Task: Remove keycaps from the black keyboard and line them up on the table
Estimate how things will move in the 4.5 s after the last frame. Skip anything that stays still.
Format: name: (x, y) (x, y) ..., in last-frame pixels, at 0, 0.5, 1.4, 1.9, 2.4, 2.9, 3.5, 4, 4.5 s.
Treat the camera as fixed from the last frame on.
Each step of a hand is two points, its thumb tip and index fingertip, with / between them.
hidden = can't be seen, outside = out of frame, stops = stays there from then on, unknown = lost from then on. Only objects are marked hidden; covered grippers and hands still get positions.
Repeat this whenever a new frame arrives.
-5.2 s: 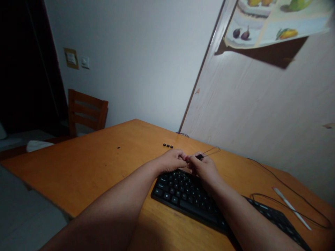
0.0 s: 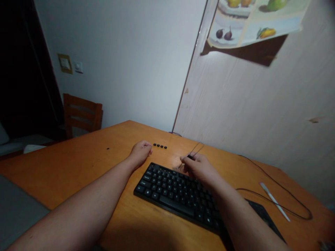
wire keycap puller with black handle: (191, 158) (185, 161) (179, 162) (177, 163) (179, 162) (180, 162) (182, 162) stops
left hand: (152, 148)/(152, 148) (152, 150)/(153, 149) (152, 150)/(153, 150) (153, 150)/(154, 151) (153, 151)/(153, 151) (153, 151)/(154, 151) (165, 155)/(167, 155) (168, 166)/(171, 166) (168, 170)/(172, 172)
right hand: (181, 157)/(184, 164) (178, 162)/(179, 168) (173, 163)/(176, 170) (171, 165)/(176, 171) (173, 163)/(176, 169) (173, 164)/(175, 168) (177, 166)/(178, 169) stops

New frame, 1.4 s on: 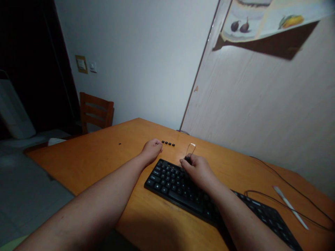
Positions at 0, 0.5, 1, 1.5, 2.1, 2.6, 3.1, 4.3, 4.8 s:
wire keycap puller with black handle: (188, 160) (185, 161) (188, 159) (188, 160) (191, 160) (191, 160) (192, 160) (196, 155) (190, 168)
left hand: (161, 147)/(162, 147) (162, 147)/(162, 147) (162, 147)/(162, 148) (162, 148)/(163, 148) (174, 152)/(175, 152) (177, 163)/(179, 164) (176, 166)/(180, 169) (178, 168)/(183, 168) (175, 163)/(179, 165)
right hand: (182, 161)/(185, 167) (180, 162)/(184, 168) (182, 160)/(185, 166) (181, 161)/(183, 165) (185, 163)/(187, 166) (185, 162)/(187, 166) (186, 162)/(187, 166) (189, 153)/(187, 154) (185, 170)/(184, 169)

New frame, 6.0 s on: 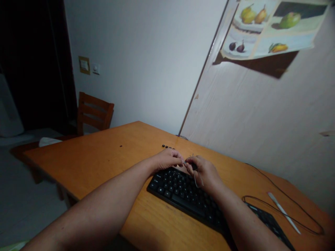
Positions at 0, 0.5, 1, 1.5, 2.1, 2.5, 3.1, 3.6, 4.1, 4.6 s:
wire keycap puller with black handle: (194, 167) (198, 155) (186, 150) (183, 150) (182, 151) (183, 151) (197, 146) (213, 160) (202, 165) (199, 167)
black keycap: (184, 162) (188, 152) (179, 150) stops
left hand: (184, 163)/(183, 164) (161, 143)/(159, 147) (160, 144)/(160, 149) (161, 145)/(160, 151) (161, 145)/(160, 151) (161, 145)/(160, 151) (162, 145)/(160, 150) (168, 147)/(165, 153) (175, 151)/(170, 156) (174, 152)/(170, 157)
right hand: (188, 165)/(186, 163) (190, 155)/(190, 156) (181, 152)/(181, 153) (178, 151)/(179, 152) (178, 152)/(178, 153) (178, 152)/(178, 152) (189, 143)/(188, 148) (203, 160)/(206, 163) (191, 168)/(196, 171) (191, 170)/(193, 173)

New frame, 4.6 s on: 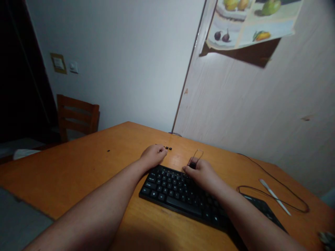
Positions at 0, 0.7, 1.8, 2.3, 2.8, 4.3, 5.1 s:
wire keycap puller with black handle: (193, 165) (191, 165) (194, 162) (197, 163) (194, 164) (194, 165) (200, 160)
left hand: (166, 152)/(163, 157) (167, 153)/(164, 159) (168, 154)/(164, 159) (167, 153)/(164, 158) (168, 154)/(164, 159) (176, 166)/(174, 169) (175, 169)/(175, 172)
right hand: (185, 168)/(187, 171) (184, 169)/(187, 171) (185, 166)/(189, 169) (186, 164)/(188, 171) (185, 166)/(190, 171) (186, 169)/(190, 171) (189, 160)/(191, 164)

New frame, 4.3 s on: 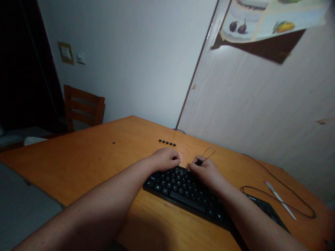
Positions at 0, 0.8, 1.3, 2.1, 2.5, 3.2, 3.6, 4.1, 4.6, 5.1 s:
wire keycap puller with black handle: (199, 162) (206, 158) (198, 172) (201, 164) (203, 161) (186, 147) (184, 148) (183, 148) (184, 146) (209, 143)
black keycap: hidden hidden (187, 169) (187, 158) (190, 156) (180, 146) stops
left hand: (180, 162)/(178, 165) (179, 165)/(178, 168) (179, 165)/(179, 167) (185, 159)/(185, 162) (178, 147)/(177, 152) (164, 143)/(164, 147) stops
right hand: (190, 166)/(194, 167) (194, 157)/(196, 161) (192, 173)/(189, 171) (191, 161)/(188, 159) (193, 159)/(191, 158) (182, 147)/(181, 148) (179, 147)/(179, 148) (179, 147)/(178, 148) (179, 146)/(179, 146) (200, 142)/(199, 145)

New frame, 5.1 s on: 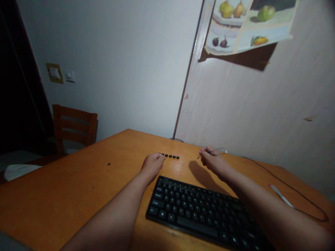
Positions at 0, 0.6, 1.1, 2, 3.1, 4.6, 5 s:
wire keycap puller with black handle: (210, 153) (217, 171) (211, 176) (203, 176) (215, 173) (206, 186) (208, 173)
black keycap: hidden hidden hidden hidden hidden (192, 179) (195, 169)
left hand: (164, 158)/(165, 161) (167, 159)/(166, 164) (170, 162)/(169, 166) (175, 165)/(174, 170) (180, 178)/(179, 182) (191, 182)/(191, 169) (180, 163)/(178, 159)
right hand: (201, 152)/(200, 155) (209, 171)/(209, 177) (202, 177)/(204, 183) (197, 180)/(199, 186) (205, 175)/(209, 181) (195, 186)/(193, 180) (199, 172)/(197, 172)

